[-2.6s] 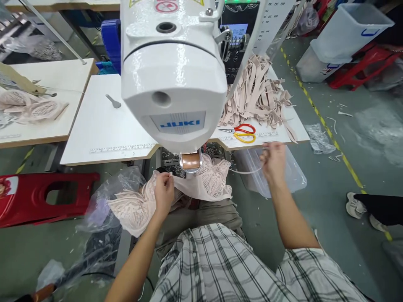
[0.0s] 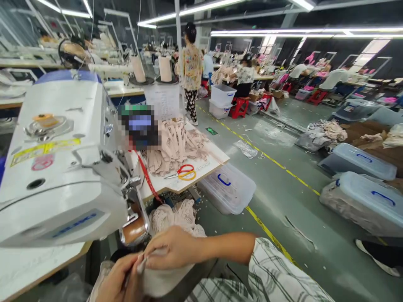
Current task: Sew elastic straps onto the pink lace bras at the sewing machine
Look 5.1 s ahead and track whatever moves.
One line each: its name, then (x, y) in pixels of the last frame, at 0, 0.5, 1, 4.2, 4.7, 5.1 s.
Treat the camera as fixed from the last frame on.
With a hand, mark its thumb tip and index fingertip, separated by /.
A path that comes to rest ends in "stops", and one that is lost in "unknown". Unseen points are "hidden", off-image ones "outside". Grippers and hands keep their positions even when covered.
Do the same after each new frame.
pink lace bra: (167, 264) (144, 262) (147, 261) hidden (164, 230) (153, 232)
pink elastic strap: (151, 254) (141, 243) (143, 244) hidden hidden hidden
right hand: (145, 266)/(142, 261) (142, 243)/(144, 250) (144, 249)/(141, 256) unknown

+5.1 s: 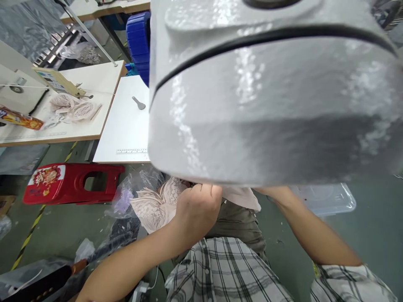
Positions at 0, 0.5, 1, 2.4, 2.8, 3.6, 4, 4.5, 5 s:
pink lace bra: (238, 197) (228, 193) (181, 249) (226, 220) (218, 226) (213, 228) (210, 228) (210, 225) (219, 218)
red and yellow scissors: hidden hidden (281, 155) (281, 155) (279, 168) (225, 220) (221, 223) (226, 219) (266, 156)
pink elastic strap: hidden hidden (164, 200) (208, 202) (204, 212) (204, 208) (201, 205) (199, 198) (200, 192)
left hand: (206, 188)/(214, 188) (208, 188)/(205, 188) (154, 214)/(160, 223) (208, 196)/(205, 208) (203, 197)/(205, 207) (200, 198)/(206, 206) (202, 198)/(205, 209) (199, 194)/(200, 207) (189, 192)/(195, 191)

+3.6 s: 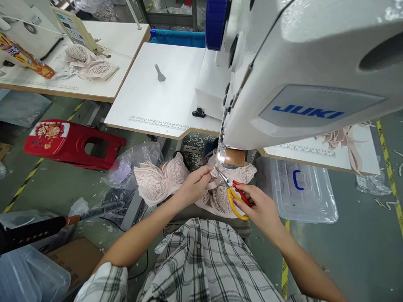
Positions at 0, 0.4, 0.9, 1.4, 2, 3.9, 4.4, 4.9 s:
pink lace bra: (219, 200) (217, 199) (217, 197) (224, 194) (244, 195) (243, 183) (245, 184) (247, 185)
red and yellow scissors: (234, 193) (232, 194) (234, 194) (280, 148) (289, 142) stops
pink elastic strap: (213, 182) (212, 178) (210, 172) (210, 168) (256, 174) hidden hidden hidden
left hand: (211, 172)/(215, 180) (214, 172)/(214, 183) (211, 168)/(210, 180) (200, 166)/(205, 167) (248, 177)/(236, 191) (226, 157)/(226, 161) (233, 159)/(232, 163) (229, 158)/(231, 157)
right hand: (235, 198)/(233, 189) (231, 201)/(232, 190) (234, 198)/(232, 189) (279, 143)/(279, 143) (257, 177)/(239, 176) (244, 148)/(237, 142) (252, 146)/(242, 144) (251, 140)/(244, 142)

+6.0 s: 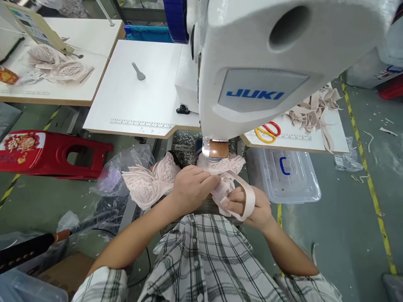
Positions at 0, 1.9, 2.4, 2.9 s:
pink lace bra: (224, 193) hidden (233, 191) (229, 196)
pink elastic strap: hidden hidden (241, 178) (255, 176)
right hand: (227, 201)/(225, 202) (339, 86)/(317, 98) (259, 164)/(239, 164) (253, 170)/(243, 171)

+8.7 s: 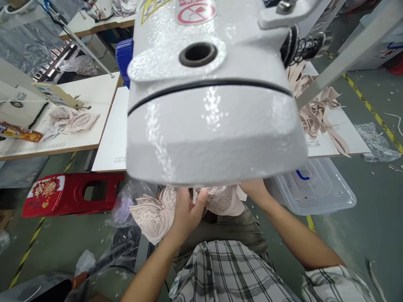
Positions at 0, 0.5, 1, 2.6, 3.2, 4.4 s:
pink lace bra: (220, 200) (218, 197) (219, 196) (206, 213) (221, 224) (228, 224)
pink elastic strap: hidden hidden hidden (127, 192) (210, 214) (215, 212)
left hand: (205, 190)/(200, 177) (200, 185)/(196, 179) (200, 185)/(196, 181) (73, 184)/(70, 184) (211, 218)/(209, 229) (216, 217)/(213, 228)

